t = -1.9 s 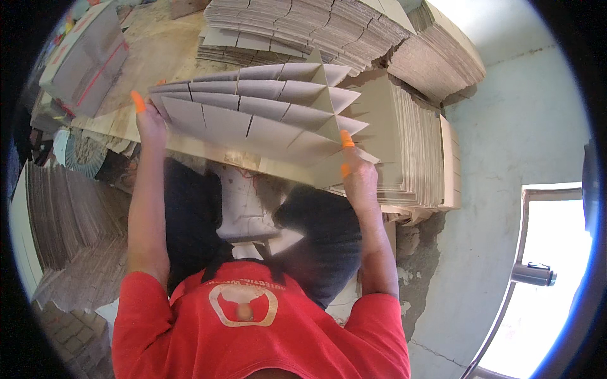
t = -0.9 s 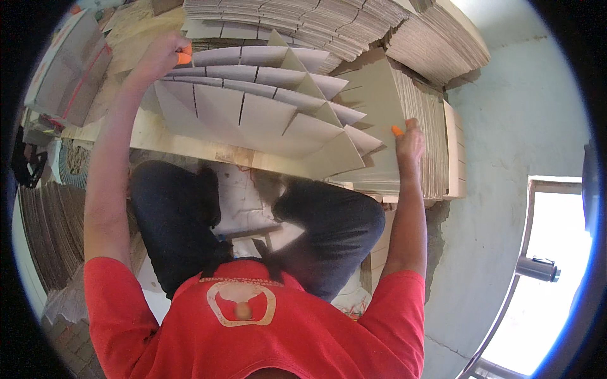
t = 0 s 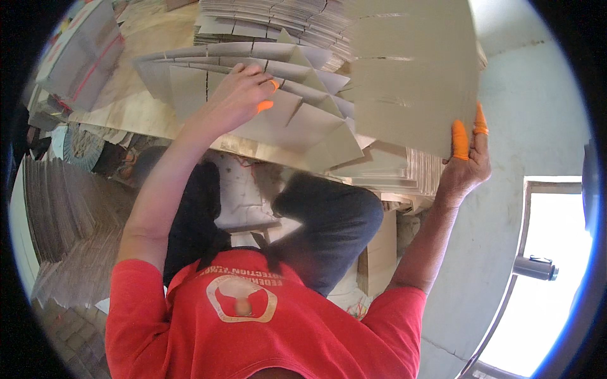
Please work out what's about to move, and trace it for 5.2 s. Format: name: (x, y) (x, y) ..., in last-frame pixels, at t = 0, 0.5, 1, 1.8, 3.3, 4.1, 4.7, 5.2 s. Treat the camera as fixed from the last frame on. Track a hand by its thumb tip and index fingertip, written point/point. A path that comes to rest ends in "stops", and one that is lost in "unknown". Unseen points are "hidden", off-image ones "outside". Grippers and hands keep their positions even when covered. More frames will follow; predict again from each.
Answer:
cardboard partition grid: (254, 97) (242, 92) (235, 91) (237, 104) (233, 93) (248, 99) (263, 102) (255, 101)
short slotted cardboard sheet: (414, 71) (356, 68) (337, 66) (326, 78) (291, 80) (267, 93) (274, 99) (274, 99)
short slotted cardboard sheet: (379, 159) (379, 159) (379, 159) (379, 159) (379, 159) (379, 159) (378, 121) (391, 114)
left hand: (268, 106)/(275, 86) (263, 125)/(256, 118) (265, 119)/(261, 112) (237, 87)/(234, 83) (231, 47)/(231, 41) (230, 48)/(234, 38) (181, 108)/(179, 83) (189, 110)/(185, 90)
right hand: (454, 123)/(475, 106) (411, 110)/(433, 81) (390, 108)/(409, 79) (383, 115)/(399, 84) (350, 134)/(359, 104) (298, 146)/(294, 134) (402, 140)/(415, 134) (420, 144)/(421, 145)

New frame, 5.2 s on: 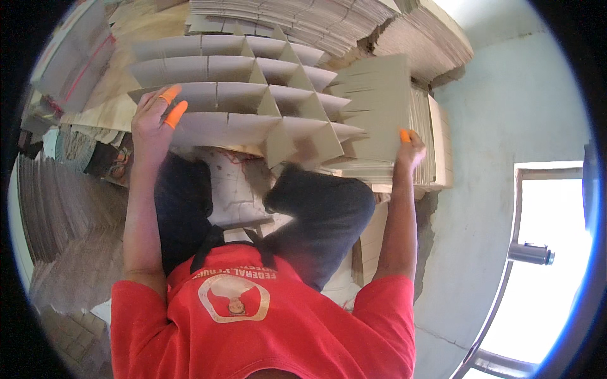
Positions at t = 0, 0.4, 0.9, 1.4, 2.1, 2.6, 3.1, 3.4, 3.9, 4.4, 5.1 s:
cardboard partition grid: (245, 95) (238, 94) (219, 93) (209, 92) (211, 91) (235, 88) (248, 90) (240, 94) (174, 91) (166, 92) (216, 90)
short slotted cardboard sheet: (377, 106) (404, 89) (316, 49) (244, 58) (214, 79) (218, 96) (219, 89) stops
short slotted cardboard sheet: hidden (342, 101) (342, 101) (342, 101) (342, 101) (342, 101) (366, 109) (457, 76) (182, 61) (148, 77) (136, 97)
left hand: (181, 105)/(177, 85) (192, 117)/(185, 94) (193, 121)/(193, 112) (193, 116)/(195, 111) (199, 113)/(196, 109) (198, 113)/(198, 106) (194, 115)/(194, 102) (168, 118)/(164, 92) (162, 118)/(160, 109) (165, 116)/(162, 109) (171, 110)/(169, 102)
right hand: (408, 134)/(409, 135) (434, 130)/(438, 126) (394, 87)/(415, 58) (312, 65)/(326, 24) (250, 96)/(250, 58) (244, 132)/(247, 98) (384, 130)/(400, 123) (452, 124)/(468, 124) (278, 60)/(294, 10) (235, 58)/(236, 19) (198, 78)/(194, 55)

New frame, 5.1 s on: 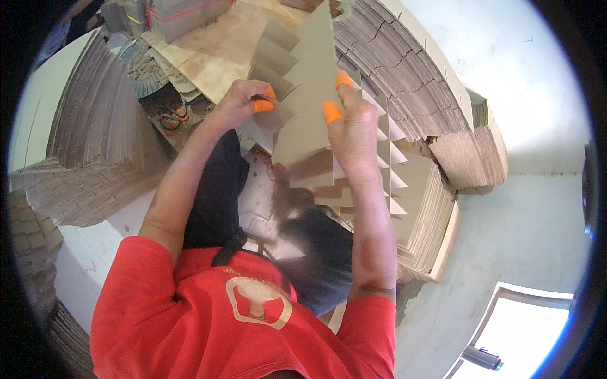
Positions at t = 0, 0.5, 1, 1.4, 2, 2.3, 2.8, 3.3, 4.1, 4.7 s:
cardboard partition grid: (318, 118) (330, 117) (330, 121) (327, 141) (246, 13) (230, 47) (230, 55) (254, 48) (340, 50) (340, 50)
short slotted cardboard sheet: (308, 99) (290, 99) hidden hidden hidden hidden hidden hidden hidden hidden
short slotted cardboard sheet: (413, 194) (413, 194) (413, 194) (413, 194) (413, 194) (413, 194) (413, 194) (406, 194) (502, 189) (486, 182)
left hand: (269, 108)/(271, 100) (269, 105)/(271, 97) (282, 112)/(320, 84) (288, 104)/(307, 97) outside (255, 50)/(256, 43) (252, 68)/(250, 61) (263, 75)/(269, 58) (444, 85)/(455, 74) (442, 58)/(447, 60)
right hand: (327, 107)/(333, 85) (285, 128)/(293, 116) (327, 137)/(342, 124) (322, 154)/(336, 125) (340, 201)/(346, 186) (351, 218)/(354, 208) (420, 234)/(428, 228) (415, 216)/(419, 215) (460, 211)/(455, 211) (457, 202)/(454, 200)

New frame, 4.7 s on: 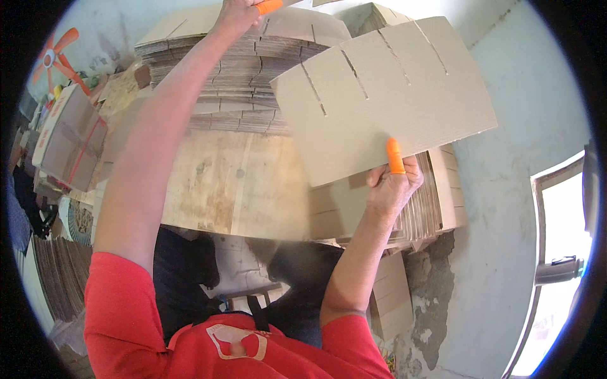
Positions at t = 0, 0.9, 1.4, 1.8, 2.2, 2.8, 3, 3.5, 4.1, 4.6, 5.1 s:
short slotted cardboard sheet: (381, 99) (412, 94) (404, 85) (403, 79) (376, 82) (383, 81) (388, 80) (380, 78) (359, 94) stops
long slotted cardboard strip: (242, 21) (218, 45) (204, 67) (223, 150) (247, 162) (247, 162) (247, 162) (247, 162) hidden hidden hidden
long slotted cardboard strip: hidden hidden hidden (230, 29) (219, 27) (212, 47) (209, 60) (215, 82) (239, 160) stops
long slotted cardboard strip: hidden hidden hidden hidden hidden hidden hidden hidden (234, 31) (217, 34) (205, 43)
left hand: (259, 13)/(266, 9) (259, 59)/(272, 47) (251, 84)/(261, 71) (270, 181)/(283, 163) (280, 56)/(281, 26) (264, 56)/(271, 46) (261, 66)/(267, 55) (266, 103)/(275, 87) (296, 129)/(290, 100) (272, 35)/(265, 33) (268, 42)/(268, 35)
right hand: (395, 145)/(387, 148) (398, 157)/(390, 170) (385, 158)/(373, 158) (353, 150)/(352, 145) (332, 160)/(334, 152) (338, 157)/(339, 154) (340, 155)/(340, 154) (332, 153)/(331, 151) (327, 169)/(329, 158) (328, 174)/(332, 168) (348, 173)/(341, 172)

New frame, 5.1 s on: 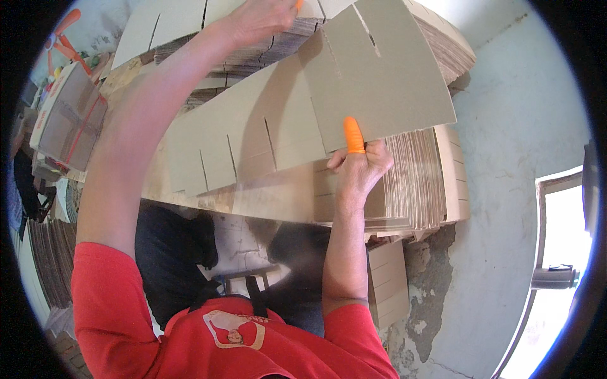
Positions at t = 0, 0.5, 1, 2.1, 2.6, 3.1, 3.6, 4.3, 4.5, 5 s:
short slotted cardboard sheet: (377, 78) (372, 76) (371, 75) (356, 83) (360, 82) (356, 84) (327, 95) (280, 153) (275, 159) (282, 166)
long slotted cardboard strip: (251, 128) (251, 128) (251, 128) (251, 128) (251, 128) (251, 128) (251, 128) (251, 128) (197, 161) (203, 168)
long slotted cardboard strip: (218, 14) (211, 30) (230, 54) (211, 132) stops
long slotted cardboard strip: hidden hidden hidden (213, 9) (221, 16) (227, 34) (228, 103) (222, 100) (218, 104) (218, 104)
left hand: (284, 17)/(283, 11) (264, 33)/(267, 24) (274, 76)/(284, 63) (290, 15)/(291, 7) (289, 17)/(291, 10) (287, 49)/(289, 39) (285, 137)/(296, 120) (196, 112)/(194, 100) (204, 154)/(201, 138) (200, 149)/(196, 139)
right hand: (360, 155)/(353, 154) (343, 147)/(343, 138) (350, 141)/(343, 133) (352, 136)/(349, 142) (354, 136)/(353, 143) (345, 133)/(356, 124) (329, 140)/(352, 94) (302, 106)/(318, 84) (309, 191)/(322, 161) (323, 199)/(329, 174)

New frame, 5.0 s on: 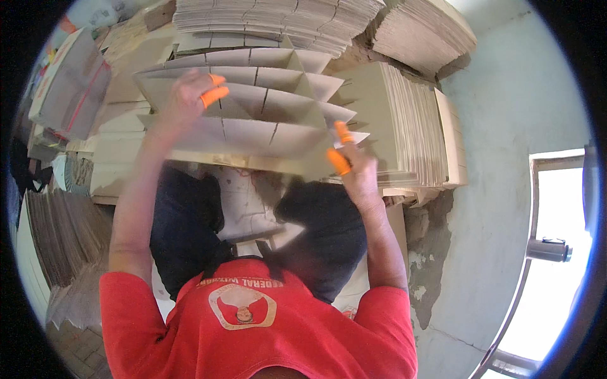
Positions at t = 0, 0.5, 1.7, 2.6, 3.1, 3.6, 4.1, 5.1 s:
long slotted cardboard strip: (249, 137) (249, 137) (233, 150) (201, 152) (201, 152) (201, 152) (201, 152) (217, 154)
long slotted cardboard strip: (245, 101) (244, 110) (226, 111) stops
long slotted cardboard strip: (242, 58) (242, 58) (242, 58) (215, 57) (217, 58) (222, 56) (235, 61) (235, 61)
short slotted cardboard sheet: (365, 114) (367, 117) (319, 79) (292, 80) (279, 93) (266, 113) stops
short slotted cardboard sheet: hidden hidden hidden hidden (364, 112) (364, 112) (364, 112) (235, 87)
left hand: (224, 97)/(220, 88) (210, 104)/(213, 94) (233, 135)/(230, 126) (227, 45)/(225, 39) (227, 53)/(225, 49) (228, 53)/(226, 48) (200, 75)/(197, 44) (214, 141)/(210, 134)
right hand: (342, 148)/(349, 124) (390, 137)/(404, 131) (380, 95)/(390, 59) (349, 106)/(358, 75) (328, 115)/(332, 82) (291, 135)/(286, 119) (388, 130)/(403, 118) (329, 105)/(353, 49)

